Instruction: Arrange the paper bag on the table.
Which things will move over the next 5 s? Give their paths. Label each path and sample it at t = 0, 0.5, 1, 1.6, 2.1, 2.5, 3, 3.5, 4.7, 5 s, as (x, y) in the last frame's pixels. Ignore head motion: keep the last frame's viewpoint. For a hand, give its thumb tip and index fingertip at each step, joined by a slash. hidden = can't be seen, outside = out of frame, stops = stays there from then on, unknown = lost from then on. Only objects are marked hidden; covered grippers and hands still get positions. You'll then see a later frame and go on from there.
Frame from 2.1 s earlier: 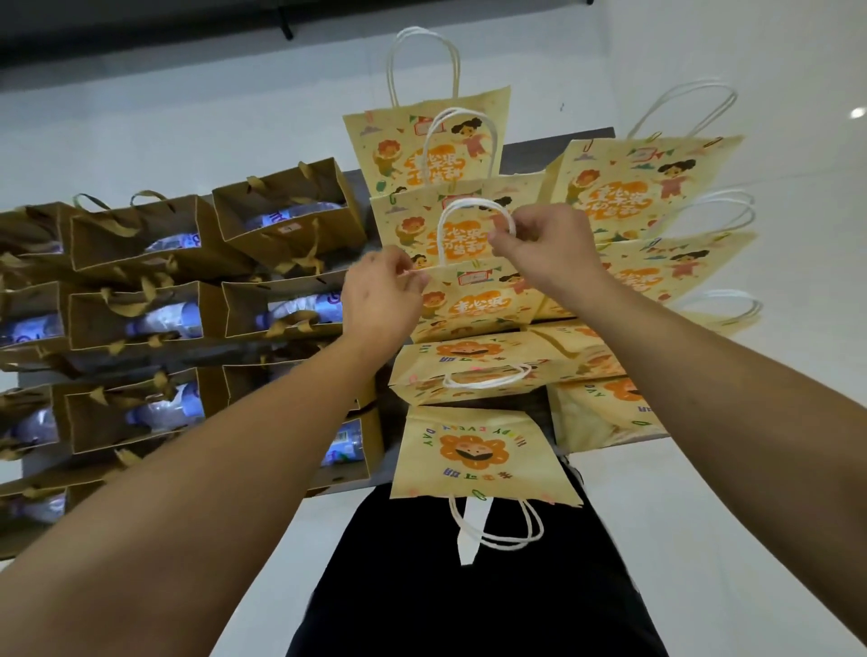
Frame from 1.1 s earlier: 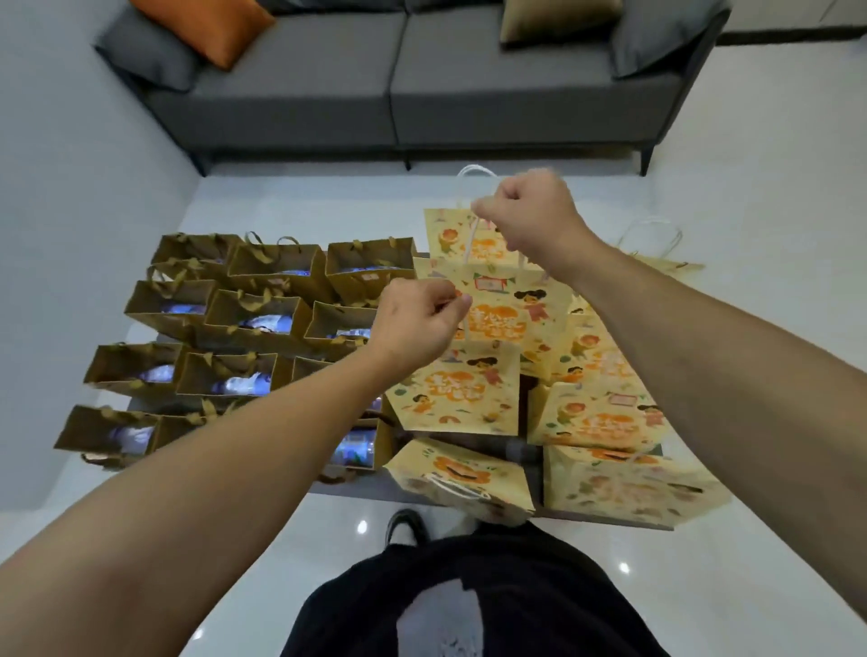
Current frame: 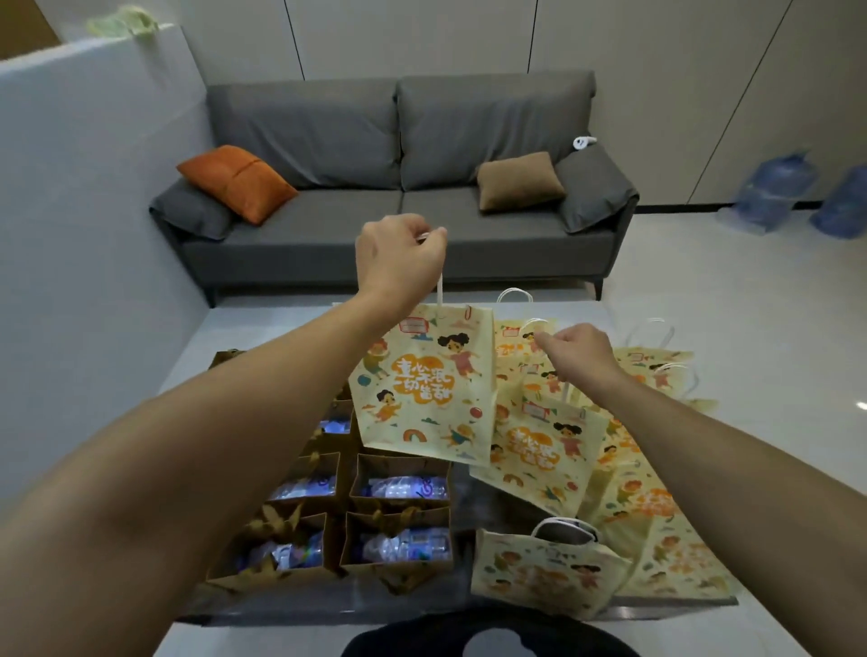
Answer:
yellow cartoon paper bag: (538, 447) (530, 484) (535, 481) (547, 475) stops
yellow cartoon paper bag: (427, 379) (450, 350) (508, 325) (515, 341) (535, 354) (542, 409) (564, 419) (551, 428) stops
left hand: (437, 223)/(427, 259) (466, 208)/(459, 241) (526, 217)/(519, 248) (527, 219)/(521, 251) (558, 250)/(552, 278) (564, 322)/(560, 340) (566, 367)/(555, 384) (560, 425)/(549, 417) (695, 411)/(683, 429) (687, 449)/(686, 436)
right hand: (535, 330)/(552, 370) (525, 405)/(558, 431) (541, 401)/(576, 431) (542, 379)/(552, 394) (577, 363)/(590, 355) (582, 388)/(583, 398) (599, 441)/(596, 440) (607, 480)/(603, 472) (760, 435)/(748, 430) (789, 521)/(764, 498)

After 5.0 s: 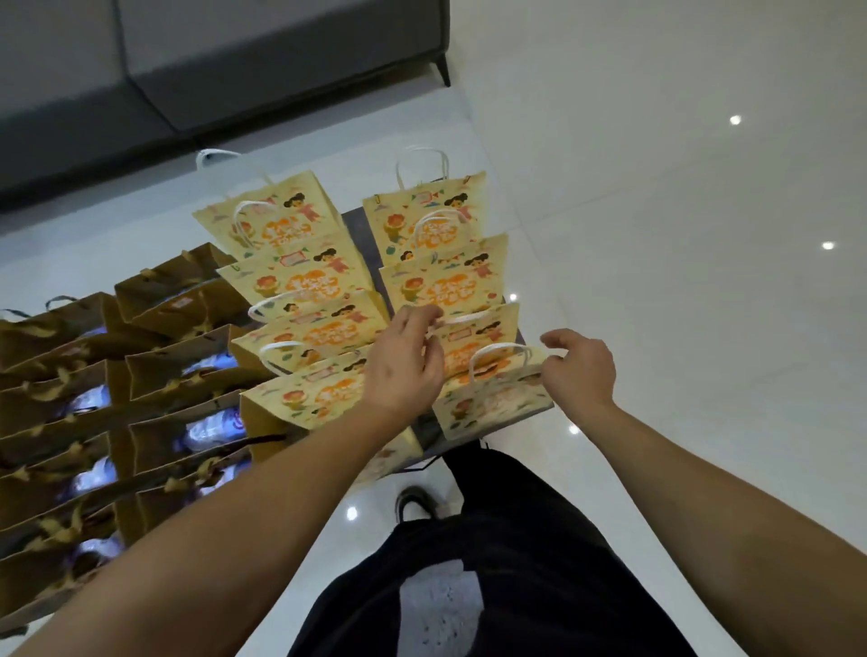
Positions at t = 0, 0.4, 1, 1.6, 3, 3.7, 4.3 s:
yellow cartoon paper bag: (390, 458) (390, 458) (362, 448) (331, 464) (388, 536) (481, 455) (488, 413)
yellow cartoon paper bag: (490, 396) (492, 406) (489, 428) (489, 450) (385, 414) stops
left hand: (436, 335)/(440, 314) (420, 402)/(422, 367) (324, 446)/(323, 440) (270, 491)/(270, 492) (370, 614)/(370, 616) (527, 450)/(526, 456) (508, 359)/(502, 360)
right hand: (558, 363)/(542, 340) (542, 394)/(528, 357) (511, 369)/(505, 387) (455, 408)/(482, 424) (421, 490)/(404, 448) (541, 428)/(536, 424) (539, 375)/(541, 381)

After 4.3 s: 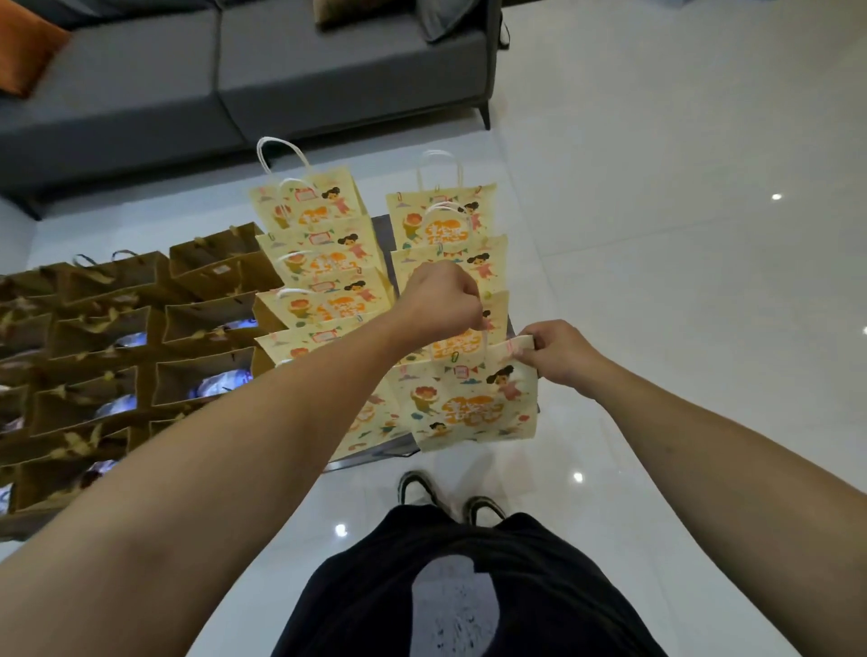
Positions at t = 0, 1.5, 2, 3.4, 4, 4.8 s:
yellow cartoon paper bag: (481, 325) (469, 322) (459, 315) (560, 188) (496, 123) (480, 108)
yellow cartoon paper bag: (442, 218) (442, 218) (442, 218) (442, 218) (446, 211) (445, 197)
left hand: (480, 320)/(474, 320) (457, 309)/(439, 295) (454, 317)/(436, 313) (424, 177)/(423, 141) (410, 181)/(421, 184) (407, 173)/(416, 177)
right hand: (512, 350)/(513, 355) (475, 283)/(476, 281) (460, 281)/(464, 278) (543, 116)/(566, 124) (459, 48)/(478, 47) (458, 23)/(463, 24)

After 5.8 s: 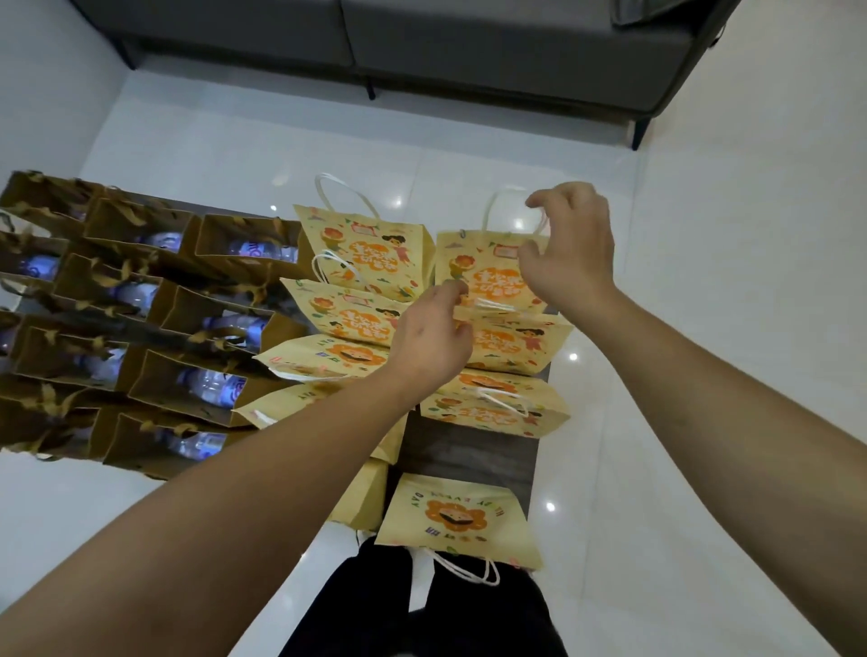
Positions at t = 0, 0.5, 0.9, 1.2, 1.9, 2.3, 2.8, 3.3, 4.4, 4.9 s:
yellow cartoon paper bag: (458, 519) (458, 519) (458, 519) (458, 519) (458, 519) (436, 523) (529, 598) (649, 596) (497, 415) (497, 415)
yellow cartoon paper bag: (515, 341) (503, 353) (510, 383) (514, 401) (488, 350) (490, 339) stops
yellow cartoon paper bag: (496, 404) (517, 412) (514, 447) (499, 478) (502, 474) (494, 481) (478, 504) (467, 553) (472, 536) (452, 485)
left hand: (466, 322)/(468, 293) (503, 419)/(509, 420) (510, 451)/(527, 450) (499, 479)/(519, 480) (494, 482)/(512, 483) (491, 473)/(500, 480) (507, 515)/(520, 518) (497, 561)/(523, 564) (482, 519)/(497, 510) (462, 415)/(464, 413)
right hand: (529, 246)/(528, 206) (532, 297)/(555, 328) (513, 340)/(544, 370) (519, 342)/(534, 368) (498, 324)/(507, 318) (430, 615)/(449, 585) outside (689, 640)/outside (556, 444)/(547, 417) (495, 470)/(504, 454)

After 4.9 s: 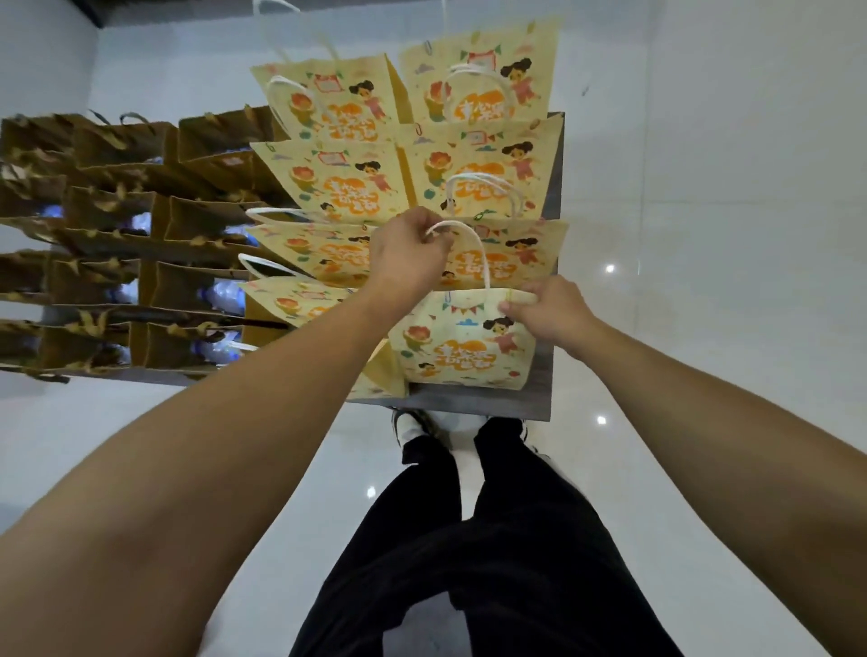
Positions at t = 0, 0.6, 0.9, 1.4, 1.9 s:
yellow cartoon paper bag: (465, 339) (471, 316) (487, 320) (491, 333) (462, 344)
left hand: (447, 228)/(449, 228) (455, 230)/(462, 238) (477, 262)/(482, 268) (485, 282)/(492, 290) (358, 290)/(391, 247)
right hand: (499, 301)/(510, 292) (511, 285)/(515, 278) (528, 303)/(523, 294) (545, 316)/(536, 307) (520, 337)/(521, 302)

